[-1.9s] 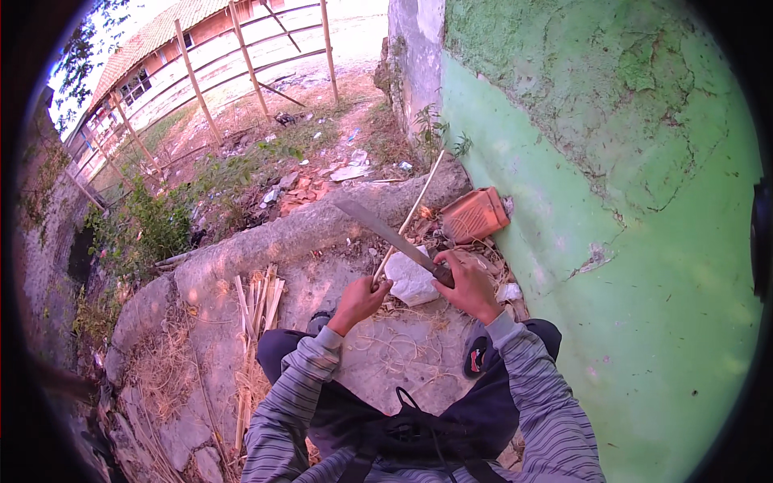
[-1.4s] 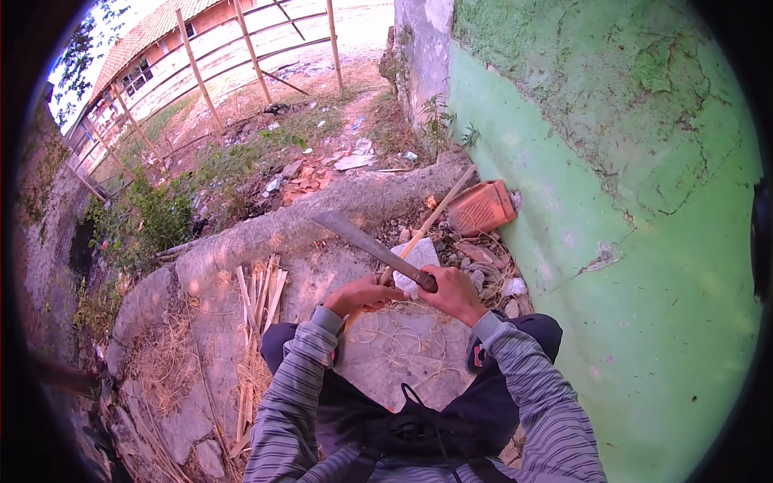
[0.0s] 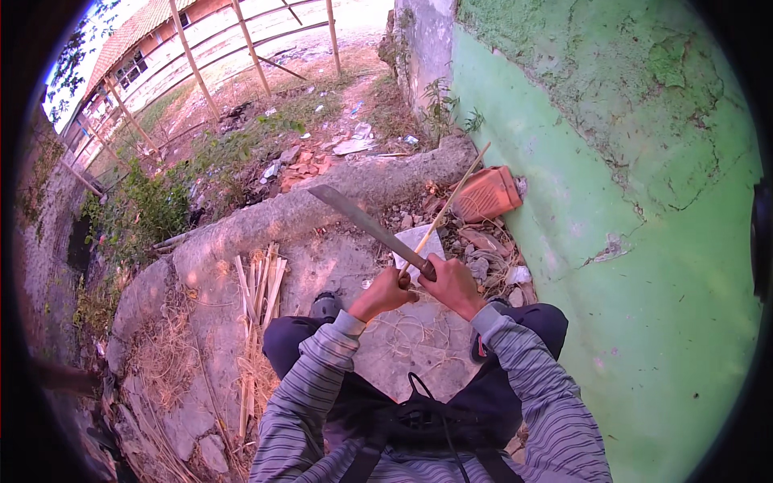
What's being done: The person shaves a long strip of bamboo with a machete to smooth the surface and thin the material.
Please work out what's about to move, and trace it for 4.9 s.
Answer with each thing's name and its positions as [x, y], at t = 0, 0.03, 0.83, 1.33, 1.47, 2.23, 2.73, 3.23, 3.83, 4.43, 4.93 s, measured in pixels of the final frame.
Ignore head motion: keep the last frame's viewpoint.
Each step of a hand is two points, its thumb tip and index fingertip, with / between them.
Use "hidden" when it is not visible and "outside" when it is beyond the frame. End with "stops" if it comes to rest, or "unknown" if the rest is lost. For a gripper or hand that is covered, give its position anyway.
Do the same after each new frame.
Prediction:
long bamboo strip: [429, 232] [431, 232] [430, 231] [422, 243] [420, 241] [423, 255] [423, 255] [422, 255] [426, 257] [413, 270] [398, 263]
machete: [371, 226] [377, 221] [385, 217] [407, 206] [377, 241] [413, 200] [409, 199] [411, 208] [487, 190] [479, 193] [405, 208]
left hand: [416, 298]/[403, 290] [417, 299]/[402, 291] [411, 305]/[401, 298] [413, 300]/[393, 299] [417, 290]/[394, 296] [411, 282]/[402, 293] [409, 282]/[405, 305] [410, 286]/[404, 307] [400, 291]/[389, 290] [411, 285]/[394, 266] [411, 285]/[398, 286]
right hand: [419, 277]/[433, 270] [422, 273]/[435, 267] [429, 268]/[441, 266] [443, 258]/[453, 254] [433, 274]/[442, 267] [444, 257]/[451, 256] [443, 255]/[449, 253] [451, 256]/[458, 253] [457, 223]/[463, 233] [446, 223]/[452, 238] [433, 260]/[442, 262]

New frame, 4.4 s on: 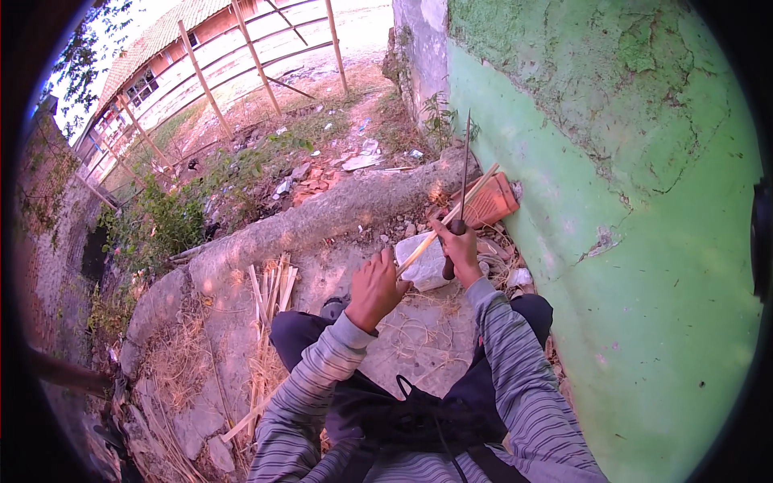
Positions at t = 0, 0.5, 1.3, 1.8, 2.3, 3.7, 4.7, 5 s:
long bamboo strip: [405, 266] [393, 262] [396, 275] [394, 270] [394, 267] [393, 282] [382, 290] [379, 295]
machete: [464, 193] [399, 212] [404, 218] [388, 221] [383, 219] [438, 196] [415, 205] [442, 192]
left hand: [402, 279]/[386, 262] [406, 282]/[394, 284] [407, 298]/[394, 291] [409, 291]/[394, 287] [403, 289]/[390, 284] [403, 301]/[385, 296] [398, 308]/[369, 303] [393, 314]/[369, 309]
right hand: [434, 222]/[441, 236] [425, 258]/[435, 260] [434, 264]/[442, 265] [425, 267]/[433, 266] [421, 267]/[430, 264] [450, 247]/[458, 246] [445, 251]/[452, 249] [455, 246]/[461, 245]

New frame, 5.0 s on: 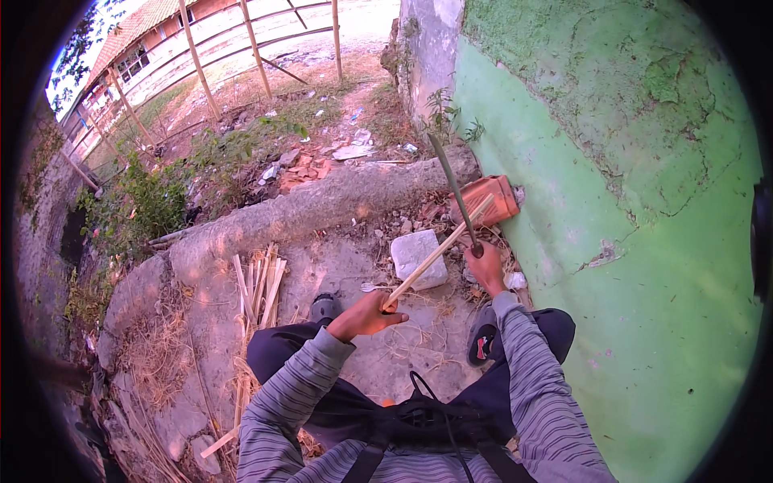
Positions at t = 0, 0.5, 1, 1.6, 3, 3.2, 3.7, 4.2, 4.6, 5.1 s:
long bamboo strip: [391, 298] [392, 307] [390, 308] [413, 270] [410, 277] [413, 281] stops
machete: [457, 193] [488, 193] [503, 184] [431, 214] [386, 259] [412, 241] [399, 252] [402, 252] [406, 242] [412, 240]
left hand: [406, 319]/[380, 313] [408, 327]/[382, 319] [407, 325]/[379, 322] [420, 272]/[409, 284] [410, 283]/[400, 289] [414, 286]/[402, 293] [411, 286]/[402, 291] [414, 287]/[401, 293] stops
right hand: [467, 249]/[471, 249] [486, 242]/[490, 247] [495, 225]/[498, 235] [461, 257]/[474, 254] [426, 286]/[437, 291] [438, 274]/[447, 284] [431, 282]/[441, 289] [431, 279]/[442, 288] [437, 271]/[447, 281] [443, 268]/[452, 277]

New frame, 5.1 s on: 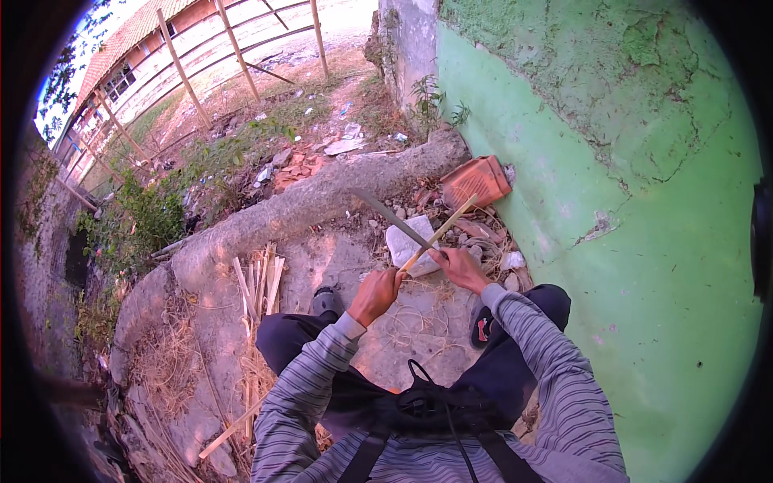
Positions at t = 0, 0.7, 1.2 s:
long bamboo strip: [402, 269] [383, 278] [369, 298]
machete: [400, 225] [405, 187] [420, 182]
left hand: [403, 273]/[392, 282] [384, 285]/[374, 292] [371, 306]/[360, 314]
right hand: [433, 249]/[444, 259] [440, 229]/[450, 237] [451, 221]/[458, 228]

